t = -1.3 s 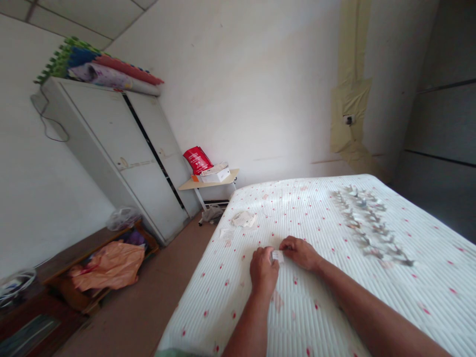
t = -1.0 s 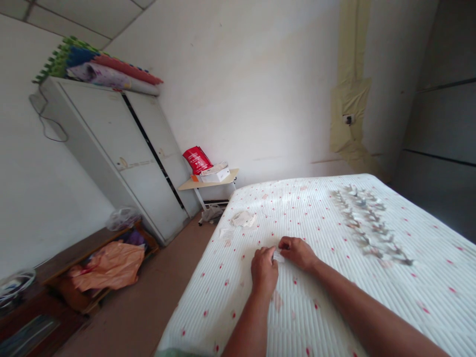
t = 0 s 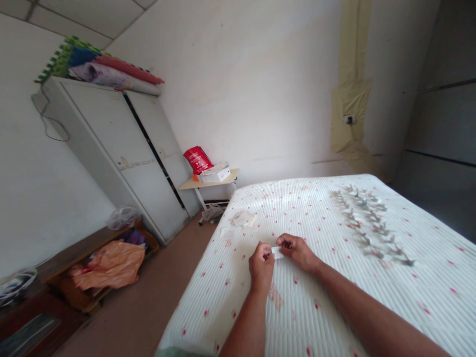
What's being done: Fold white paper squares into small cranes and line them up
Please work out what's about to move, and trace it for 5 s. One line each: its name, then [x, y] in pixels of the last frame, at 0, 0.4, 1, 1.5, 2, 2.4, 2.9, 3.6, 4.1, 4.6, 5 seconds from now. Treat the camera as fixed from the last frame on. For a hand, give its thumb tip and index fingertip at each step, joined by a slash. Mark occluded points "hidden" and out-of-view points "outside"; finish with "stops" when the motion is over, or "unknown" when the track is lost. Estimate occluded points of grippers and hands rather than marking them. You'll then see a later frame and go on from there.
small white folded paper: [277, 253] [277, 254] [278, 254] [278, 255] [279, 256] [280, 256] [280, 259] stops
left hand: [270, 256]/[271, 249] [271, 257]/[274, 251] [274, 255]/[276, 249] [273, 257]/[276, 248] [273, 260]/[278, 256] [273, 262]/[279, 260] [274, 263]/[279, 262] [274, 263]/[279, 265] [274, 263]/[278, 266] [272, 266]/[283, 263] [273, 266]/[282, 265]
right hand: [283, 250]/[279, 247] [283, 252]/[280, 252] [280, 251]/[281, 253] [280, 252]/[279, 253] [285, 256]/[279, 258] [287, 257]/[278, 258] [287, 263]/[283, 264] [286, 256]/[286, 263] [286, 256]/[285, 261] [285, 257]/[285, 261] [291, 258]/[285, 259]

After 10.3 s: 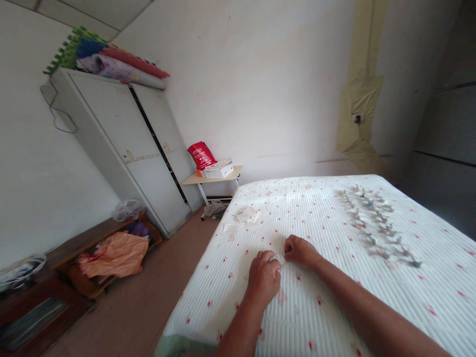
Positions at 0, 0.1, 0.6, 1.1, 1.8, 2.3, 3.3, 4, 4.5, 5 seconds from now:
left hand: [273, 271]/[281, 271] [273, 271]/[282, 267] [277, 271]/[284, 268] [278, 271]/[285, 267] [279, 271]/[286, 266] [277, 266]/[284, 263] [276, 260]/[280, 261] [275, 259]/[275, 264] [275, 266]/[282, 262] [277, 265]/[282, 265]

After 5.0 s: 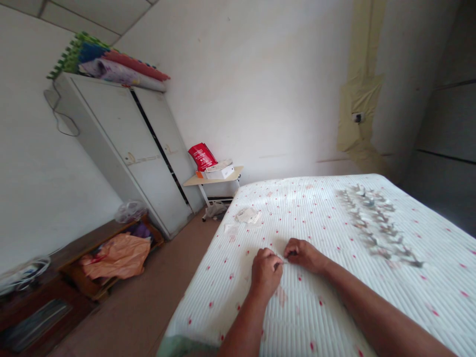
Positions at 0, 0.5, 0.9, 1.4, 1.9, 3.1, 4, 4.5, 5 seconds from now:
left hand: [278, 266]/[283, 266] [276, 265]/[282, 266] [273, 265]/[280, 265] [274, 262]/[280, 261] [277, 262]/[279, 262] [271, 264]/[278, 258] [275, 265]/[277, 255] [278, 264]/[278, 254] [272, 265]/[278, 261]

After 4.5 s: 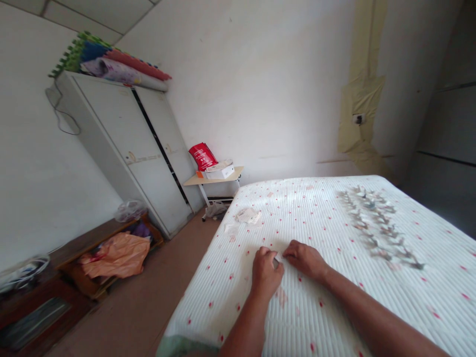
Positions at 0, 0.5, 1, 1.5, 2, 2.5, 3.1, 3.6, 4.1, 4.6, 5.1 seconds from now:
left hand: [278, 265]/[278, 254] [272, 265]/[278, 262] [276, 266]/[281, 264] [277, 265]/[282, 264] [277, 266]/[281, 263] [277, 265]/[281, 264] [275, 268]/[283, 269] [276, 268]/[284, 274] [277, 273]/[285, 274] [277, 272]/[285, 271] [278, 272]/[287, 267]
right hand: [291, 257]/[284, 260] [292, 261]/[283, 263] [295, 266]/[281, 264] [290, 264]/[286, 267] [288, 262]/[286, 267] [289, 262]/[285, 267] [289, 258]/[288, 262] [289, 259]/[287, 261] [287, 261]/[287, 261] [291, 260]/[288, 260] [291, 260]/[288, 260]

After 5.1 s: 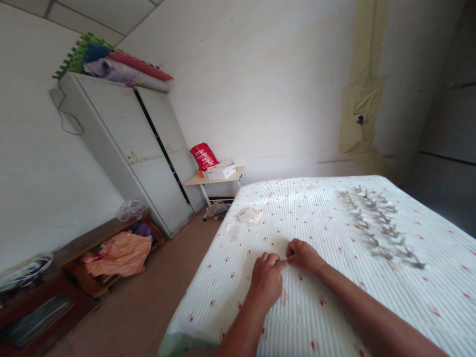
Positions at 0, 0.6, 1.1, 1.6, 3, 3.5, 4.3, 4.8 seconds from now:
left hand: [279, 271]/[288, 266] [279, 270]/[287, 269] [278, 271]/[288, 267] [282, 270]/[289, 267] [277, 271]/[289, 264] [274, 265]/[276, 256] [275, 263]/[280, 258] [277, 259]/[281, 254]

